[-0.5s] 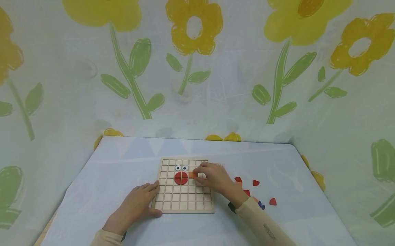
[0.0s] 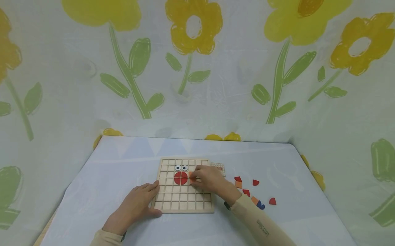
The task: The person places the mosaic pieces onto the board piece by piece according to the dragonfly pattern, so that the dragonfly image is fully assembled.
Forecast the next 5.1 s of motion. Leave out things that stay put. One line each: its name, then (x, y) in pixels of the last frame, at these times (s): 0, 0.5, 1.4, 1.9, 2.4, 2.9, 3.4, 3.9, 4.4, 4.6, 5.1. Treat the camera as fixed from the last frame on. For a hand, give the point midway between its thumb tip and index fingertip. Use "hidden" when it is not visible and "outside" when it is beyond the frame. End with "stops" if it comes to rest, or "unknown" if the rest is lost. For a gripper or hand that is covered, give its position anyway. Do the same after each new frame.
right hand: (189, 183) (189, 184) (189, 184) (189, 184) (189, 184) (195, 183) (229, 185) (253, 198) (253, 204) stops

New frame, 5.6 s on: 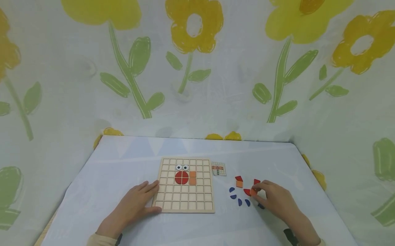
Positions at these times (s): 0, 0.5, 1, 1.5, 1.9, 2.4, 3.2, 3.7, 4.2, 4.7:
orange square tile: (253, 193) (240, 181) (216, 171) (192, 166) (182, 159) (175, 160) (172, 171) stops
right hand: (252, 196) (239, 186) (214, 174) (191, 169) (180, 162) (174, 162) (168, 174) stops

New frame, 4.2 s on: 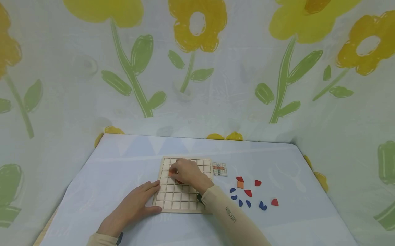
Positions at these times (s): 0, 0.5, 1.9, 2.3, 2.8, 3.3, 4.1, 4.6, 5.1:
right hand: (168, 175) (168, 175) (204, 167) (226, 171) (240, 181) (240, 187) stops

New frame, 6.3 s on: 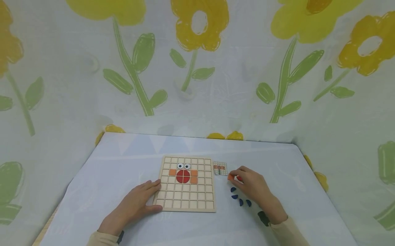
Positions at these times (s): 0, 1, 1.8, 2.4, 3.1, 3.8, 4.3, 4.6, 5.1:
orange square tile: (231, 178) (183, 167) (171, 176) stops
right hand: (229, 180) (181, 170) (169, 177) (170, 182) (170, 183) (178, 175) (212, 176) (237, 182) (257, 184)

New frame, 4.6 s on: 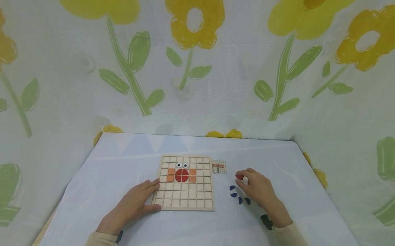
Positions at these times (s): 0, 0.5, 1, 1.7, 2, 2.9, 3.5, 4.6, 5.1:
red quarter-circle tile: (257, 180) (257, 179) (255, 179) (254, 179) (254, 179) (254, 179) (246, 175) (209, 169) (201, 170)
right hand: (236, 180) (256, 182) (254, 183) (253, 184) (253, 184) (253, 184) (244, 178) (207, 171) (198, 173)

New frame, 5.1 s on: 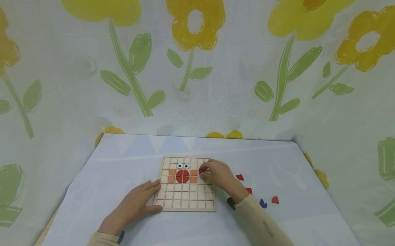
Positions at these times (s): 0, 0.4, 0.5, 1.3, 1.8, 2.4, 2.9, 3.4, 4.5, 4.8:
right hand: (199, 174) (197, 175) (197, 175) (196, 174) (196, 174) (201, 170) (227, 170) (246, 191) (246, 194) (246, 196)

